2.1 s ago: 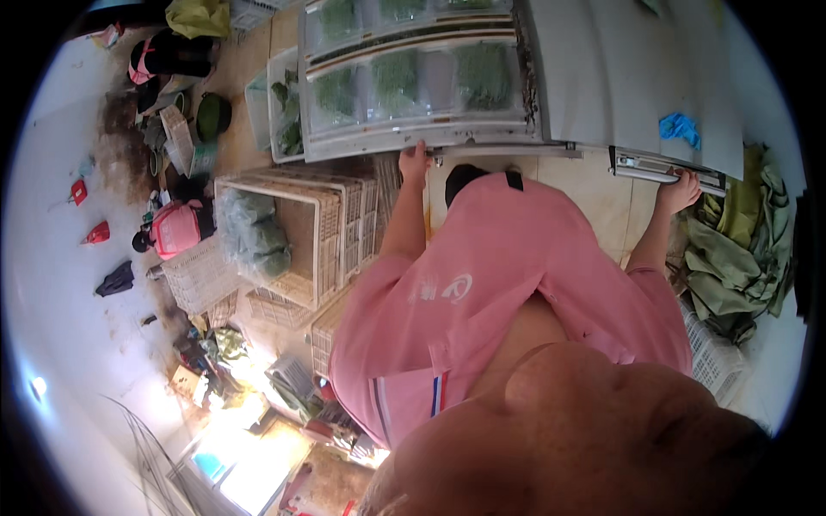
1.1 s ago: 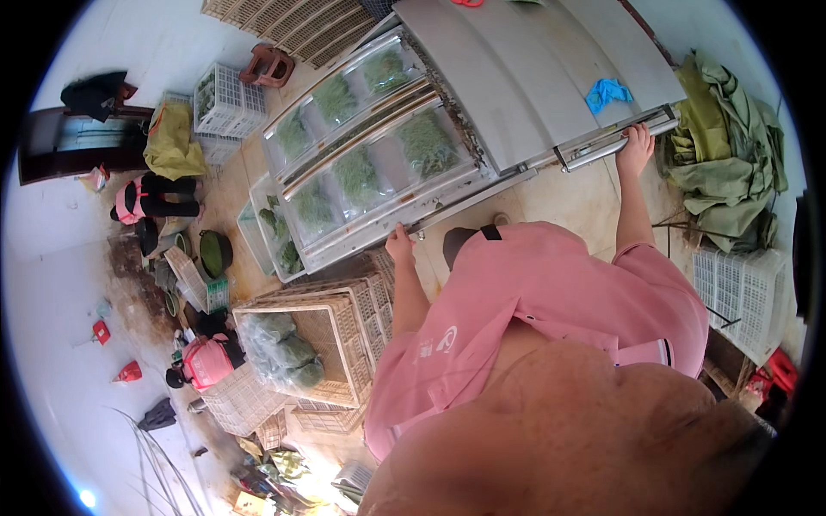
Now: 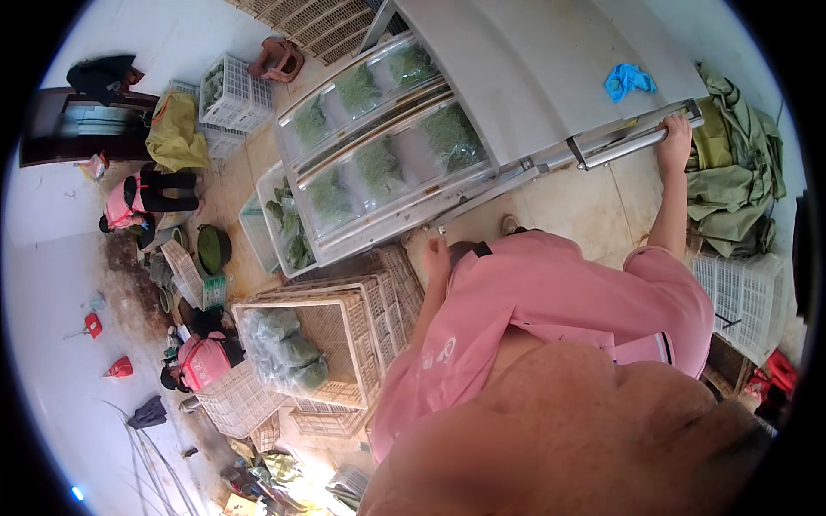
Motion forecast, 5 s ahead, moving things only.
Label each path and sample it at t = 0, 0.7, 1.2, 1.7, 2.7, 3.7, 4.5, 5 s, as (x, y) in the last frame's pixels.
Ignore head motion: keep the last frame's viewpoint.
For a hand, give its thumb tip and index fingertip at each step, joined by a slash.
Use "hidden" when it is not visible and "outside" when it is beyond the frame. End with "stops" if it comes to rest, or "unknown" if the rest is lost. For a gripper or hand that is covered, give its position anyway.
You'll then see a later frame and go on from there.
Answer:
steel vacuum sealer lid with bar handle: (549, 54) (427, 87) (377, 127) (377, 133) (398, 126) stops
vacuum-sealed pack of greens: hidden hidden (539, 93) (539, 93) (535, 97) (639, 64) hidden hidden
vacuum-sealed pack of greens: hidden hidden (600, 87) (600, 87) (600, 87) (645, 61) hidden hidden
vacuum-sealed pack of greens: hidden hidden (645, 82) (645, 82) (645, 82) (664, 71) hidden hidden
left hand: (441, 237)/(442, 242) (448, 254)/(429, 228) (382, 256)/(379, 253) (386, 262)/(377, 252) (551, 106)/(522, 85) (640, 58)/(627, 54) (631, 96)/(625, 101) (621, 112)/(612, 114)
right hand: (664, 131)/(663, 128) (536, 181)/(533, 172) (433, 243)/(438, 230) (428, 248)/(425, 235) (656, 179)/(657, 178) (658, 73)/(664, 86) (667, 95)/(664, 97) (618, 73)/(615, 73)

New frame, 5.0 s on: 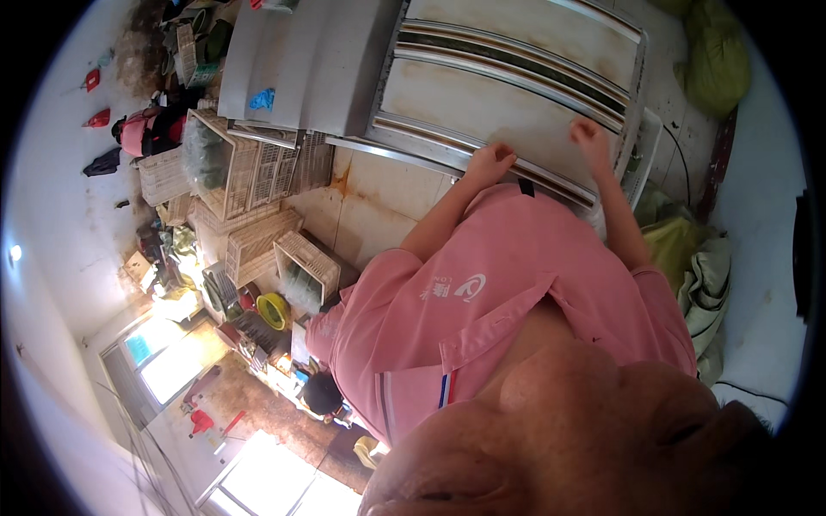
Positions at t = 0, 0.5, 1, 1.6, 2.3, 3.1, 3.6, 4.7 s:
left hand: (513, 158)/(508, 152) (446, 126)/(443, 118) (448, 113)/(444, 112) (449, 115)/(442, 109) stops
right hand: (573, 128)/(571, 126) (517, 159)/(530, 161) (516, 155)/(532, 156) (527, 160)/(536, 157) (540, 160)/(546, 161) (545, 162)/(553, 163) (549, 156)/(552, 164) (550, 154)/(553, 162)

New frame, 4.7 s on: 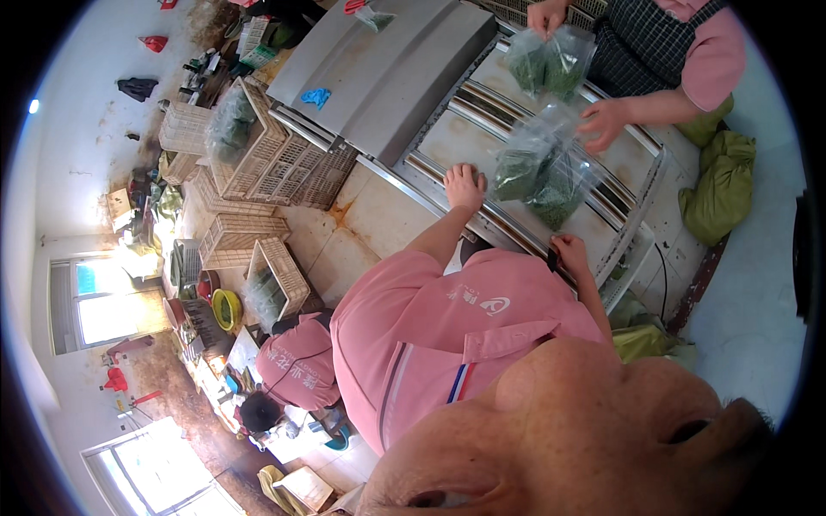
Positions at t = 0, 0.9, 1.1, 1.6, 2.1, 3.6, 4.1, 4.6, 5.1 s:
clear bag of green vegetables: (558, 193) (558, 193) (558, 193) (558, 193) (558, 193) (570, 213) (563, 250) (565, 238) (581, 227)
left hand: (481, 177)/(473, 169) (470, 185)/(467, 168) (470, 184)/(467, 168) (462, 177)/(455, 167) (534, 187)/(534, 176) (543, 198)/(540, 195) (552, 217)/(548, 209) (557, 207)/(568, 199) (558, 194)/(556, 189)
right hand: (553, 236)/(553, 245) (553, 237)/(552, 245) (553, 237)/(553, 247) (555, 237)/(553, 245) (583, 185)/(584, 184) (586, 228)/(591, 221) (597, 243)/(605, 245) (612, 240)/(617, 234) (611, 224)/(614, 221)

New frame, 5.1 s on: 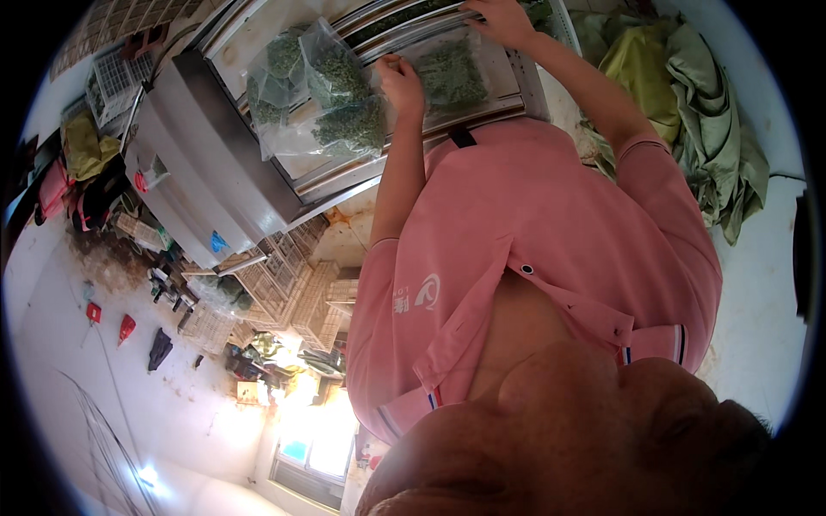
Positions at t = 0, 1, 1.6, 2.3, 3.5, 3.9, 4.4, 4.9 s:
clear bag of green vegetables: (333, 70) (333, 79) (368, 84) (394, 108) (379, 95) stops
clear bag of green vegetables: (348, 126) (348, 126) (348, 126) (348, 126) (319, 144) (300, 141) (314, 165) (308, 112)
left hand: (402, 60)/(394, 60) (395, 112)/(391, 102) (350, 106)/(339, 95) (349, 98)/(345, 91) (296, 167)/(298, 165) (291, 176)/(292, 168) (311, 191)/(313, 185) (305, 142)/(293, 135)
right hand: (473, 17)/(472, 11) (347, 44)/(347, 44) (399, 71)/(392, 61) (407, 67)/(395, 60) (340, 127)/(331, 112) (301, 123)/(296, 117) (335, 168)/(340, 170) (346, 127)/(352, 116)

